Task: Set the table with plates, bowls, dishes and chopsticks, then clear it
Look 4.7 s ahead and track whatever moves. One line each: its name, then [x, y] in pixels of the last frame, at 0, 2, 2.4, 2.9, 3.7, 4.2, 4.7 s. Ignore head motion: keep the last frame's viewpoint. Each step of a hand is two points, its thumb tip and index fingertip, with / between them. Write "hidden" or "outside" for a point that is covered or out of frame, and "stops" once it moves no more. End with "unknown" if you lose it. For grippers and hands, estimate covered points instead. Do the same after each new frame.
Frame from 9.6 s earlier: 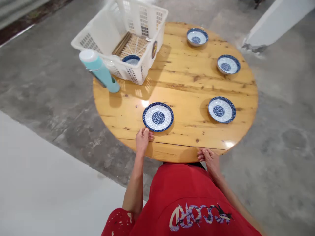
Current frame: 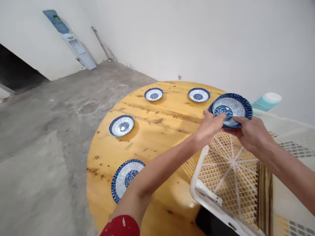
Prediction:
blue and white patterned bowl: [230, 110] [165, 117] stops
left hand: [225, 114]/[212, 110] [120, 126]/[124, 127] [61, 214]/[68, 213] outside outside [21, 221]/[38, 215] [60, 160]/[69, 160]
right hand: [230, 117]/[230, 114] [171, 151]/[173, 144] outside outside outside outside [79, 187]/[88, 185]

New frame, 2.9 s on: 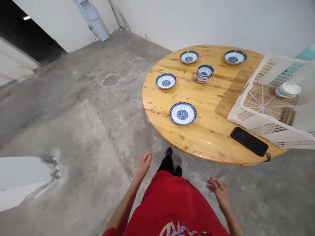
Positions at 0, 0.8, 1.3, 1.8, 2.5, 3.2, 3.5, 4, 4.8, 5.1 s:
blue and white patterned bowl: [205, 71] [205, 71] [205, 71] [205, 71] [205, 71] [204, 70] [206, 67] [190, 99] [182, 109] [182, 109]
left hand: [151, 155]/[153, 155] [121, 147]/[125, 147] [120, 125]/[125, 127] [130, 98]/[132, 100] [174, 56]/[173, 61] [202, 63]/[203, 63] [202, 59]/[200, 62] [189, 90]/[184, 90] [183, 102]/[180, 99] [182, 102]/[179, 100]
right hand: [211, 180]/[210, 180] [167, 156]/[171, 157] [151, 137]/[155, 139] [155, 107]/[155, 111] [190, 78]/[187, 82] [206, 74]/[203, 76] [209, 72]/[206, 73] [190, 103]/[185, 105] [180, 113]/[175, 116] [180, 114]/[175, 116]

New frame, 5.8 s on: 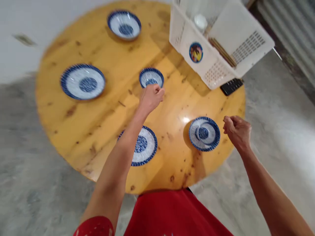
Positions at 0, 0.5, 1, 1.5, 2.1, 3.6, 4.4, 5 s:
blue and white patterned bowl: [152, 78] [151, 79] [152, 78] [139, 107] [138, 144] stops
left hand: [162, 89]/[162, 97] [139, 77]/[138, 82] [139, 78]/[139, 76] [123, 109]/[117, 119] [121, 149]/[117, 158] [119, 147]/[122, 150] [107, 152]/[107, 160] [117, 229]/[122, 231]
right hand: [224, 118]/[224, 125] [163, 79]/[164, 87] unknown

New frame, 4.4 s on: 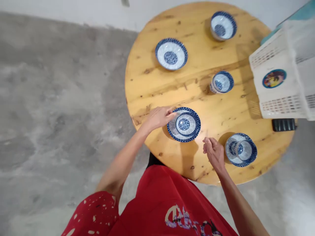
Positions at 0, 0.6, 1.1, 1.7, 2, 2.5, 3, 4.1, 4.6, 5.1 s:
blue and white patterned bowl: [222, 83] [222, 83] [222, 83] [222, 83] [222, 83] [222, 83] [222, 83] [223, 78] [188, 40] [170, 43]
left hand: [175, 114]/[169, 120] [151, 174]/[148, 178] [133, 176]/[135, 177] [51, 138]/[60, 139] [76, 112]/[83, 116] [129, 68]/[128, 74] [170, 63]/[165, 69] [221, 66]/[217, 67] [185, 27]/[180, 21] [169, 34]/[166, 28]
right hand: [206, 138]/[203, 144] [198, 171]/[194, 175] [183, 176]/[180, 176] [116, 146]/[121, 149] [120, 130]/[120, 135] [153, 91]/[147, 96] [217, 86]/[210, 89] [223, 87]/[217, 89] [187, 52]/[180, 57] [167, 52]/[160, 56]

